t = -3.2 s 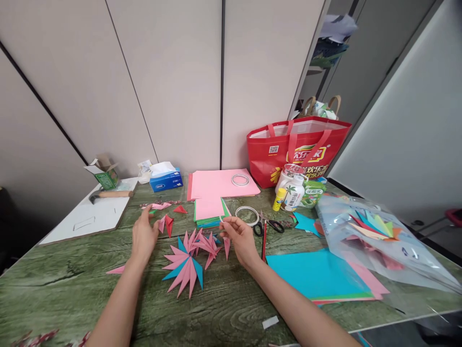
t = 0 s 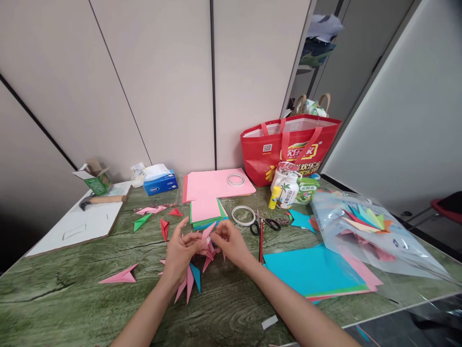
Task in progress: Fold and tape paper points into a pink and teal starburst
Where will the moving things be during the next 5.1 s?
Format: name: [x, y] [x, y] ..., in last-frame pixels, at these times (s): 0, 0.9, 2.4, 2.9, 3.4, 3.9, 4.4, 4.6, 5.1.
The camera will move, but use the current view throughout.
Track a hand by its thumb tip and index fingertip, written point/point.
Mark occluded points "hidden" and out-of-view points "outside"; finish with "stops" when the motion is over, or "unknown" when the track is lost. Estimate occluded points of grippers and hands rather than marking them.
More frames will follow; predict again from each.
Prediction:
pink folded paper point: [208, 234] [206, 245] [206, 253] stops
pink folded paper point: [121, 276] [121, 276] [121, 276] [121, 276] [163, 260] [200, 247] [194, 234] [196, 234] [206, 240]
left hand: [206, 241]/[188, 218] [203, 241]/[193, 219] [183, 225]/[205, 226] [178, 235]/[175, 219] unknown
right hand: [212, 235]/[217, 232] [209, 238]/[209, 236] [212, 236]/[209, 229] [217, 230]/[217, 233] [213, 231]/[214, 228] [205, 248]/[207, 227] [211, 234]/[213, 238] [207, 243]/[213, 246] [211, 252]/[213, 254]

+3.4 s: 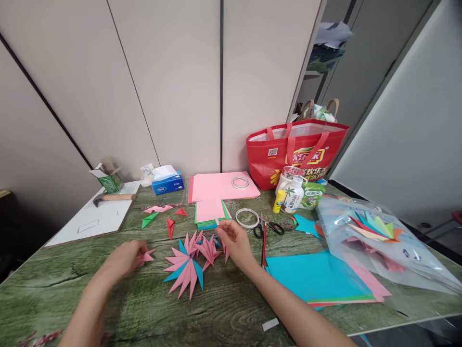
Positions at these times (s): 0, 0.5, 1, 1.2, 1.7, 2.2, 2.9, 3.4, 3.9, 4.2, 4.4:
pink folded paper point: [166, 256] [205, 242] [200, 231] [202, 231] [210, 238] [211, 240] [211, 242] [210, 235] [208, 237] [209, 239] [211, 236]
right hand: [218, 230]/[218, 227] [209, 246]/[211, 226] [215, 233]/[217, 237] [211, 242]/[217, 245] [215, 250]/[216, 253] [217, 251]/[217, 254] [217, 250]/[217, 253] [212, 239]/[217, 245] [214, 238]/[216, 237] stops

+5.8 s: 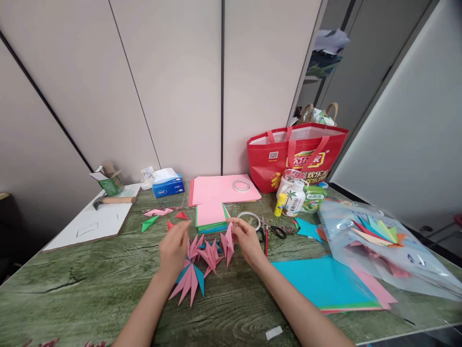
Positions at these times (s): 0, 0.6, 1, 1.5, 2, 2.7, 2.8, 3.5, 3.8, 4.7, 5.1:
pink and teal paper starburst: [188, 271] [188, 271] [188, 271] [188, 271] [183, 271] [183, 273] [185, 274] [184, 283] stops
white tape roll: [248, 220] [248, 220] [248, 220] [248, 220] [248, 220] [248, 220] [248, 220] [248, 218] [208, 229] [202, 239] [197, 238]
black-handled scissors: [268, 229] [268, 229] [268, 229] [268, 229] [268, 229] [268, 229] [268, 229] [268, 229] [268, 229] [264, 228] [255, 215]
pink folded paper point: [212, 254] [212, 254] [209, 260] [211, 240] [214, 267] [214, 257] [219, 256] [227, 260] stops
pink folded paper point: [229, 237] [226, 241] [246, 238] stops
green folded paper point: [149, 224] [151, 221] [151, 225] [143, 245] stops
left hand: [185, 233]/[191, 224] [154, 228]/[152, 219] [152, 229]/[150, 226] [176, 231]/[177, 225] [184, 248]/[180, 236] [187, 251]/[184, 238] [187, 250]/[182, 240] [186, 234]/[190, 235] [198, 244]/[191, 223] [196, 245]/[198, 231] [195, 242]/[198, 235]
right hand: [232, 228]/[227, 223] [233, 236]/[222, 233] [218, 261]/[208, 256] [218, 244]/[215, 241] [215, 245]/[208, 247] [207, 253]/[208, 251] [210, 252]/[210, 243] [249, 225]/[246, 226] [217, 246]/[211, 244] [265, 235]/[262, 227] [254, 216]/[255, 207]

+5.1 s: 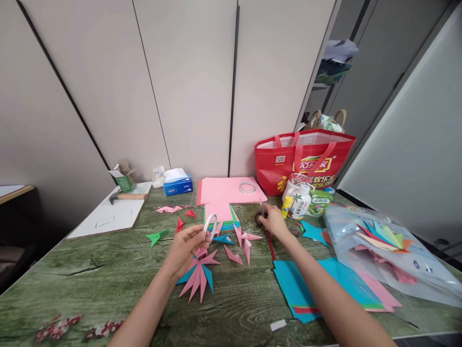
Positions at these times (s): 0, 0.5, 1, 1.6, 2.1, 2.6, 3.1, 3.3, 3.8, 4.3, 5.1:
white tape roll: [209, 230] [215, 228] [235, 248] [266, 266] [245, 256] [255, 279] [259, 270] [253, 268] [246, 296] [240, 295] [179, 225]
black-handled scissors: [261, 215] [277, 224] [292, 282] outside [311, 322] outside outside outside outside outside [277, 233]
left hand: [207, 234]/[209, 229] [213, 239]/[213, 232] [238, 267]/[237, 256] [259, 274]/[261, 275] [258, 285]/[257, 281] [252, 297]/[258, 296] [259, 295]/[258, 305] [257, 297]/[250, 313] outside/[260, 342] [263, 339]/[247, 325] [198, 232]/[192, 209]
right hand: [261, 216]/[261, 207] [259, 217]/[261, 215] [247, 254]/[246, 236] [396, 324]/[400, 323] [259, 287]/[262, 272] outside outside/[363, 317] outside outside outside [258, 228]/[257, 229]

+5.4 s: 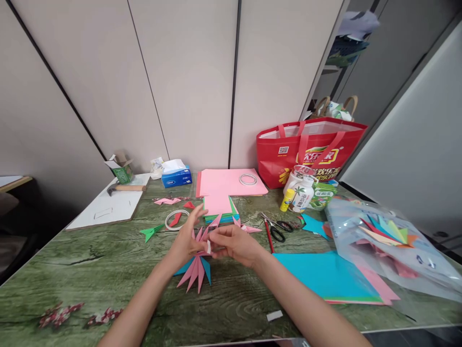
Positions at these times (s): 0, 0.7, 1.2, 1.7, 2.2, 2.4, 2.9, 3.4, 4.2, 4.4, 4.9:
pink and teal paper starburst: [195, 264] [193, 259] [196, 260] [194, 257] [204, 234] [209, 233] [204, 223] [202, 220] stops
left hand: [208, 243]/[204, 204] [184, 240]/[180, 226] [189, 249]/[183, 231] [190, 255]/[181, 227] [195, 235]/[198, 225] [197, 233]/[198, 231] [197, 219]/[190, 230] [197, 220]/[191, 232] [197, 221]/[190, 234] [196, 220]/[190, 229] [195, 222]/[189, 228]
right hand: [211, 236]/[209, 246] [215, 256]/[205, 227] [213, 249]/[217, 216] [198, 249]/[215, 215] [209, 227]/[228, 194] [212, 227]/[227, 193] [220, 202]/[221, 204] [209, 207]/[211, 205] [207, 213]/[212, 194] [205, 210]/[208, 208] [204, 212]/[205, 210]

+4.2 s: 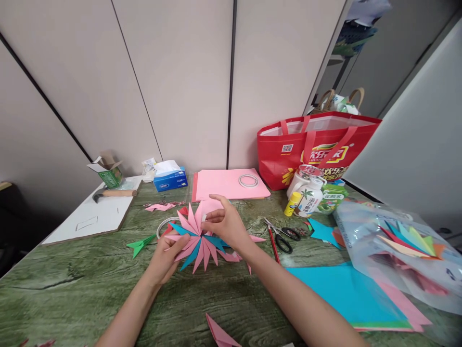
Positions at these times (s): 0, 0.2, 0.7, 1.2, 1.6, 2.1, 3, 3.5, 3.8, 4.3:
left hand: [191, 237]/[182, 252] [189, 237]/[182, 247] [188, 239]/[181, 245] [193, 240]/[187, 250] [191, 236]/[187, 246] [195, 240]/[192, 247] stops
right hand: [202, 226]/[208, 203] [200, 224]/[204, 221] [199, 227]/[200, 224] [205, 229]/[207, 235] [203, 225]/[202, 226] [208, 227]/[205, 230] [206, 225]/[210, 235] [207, 223]/[207, 231] [206, 227]/[207, 234] [209, 226]/[212, 237]

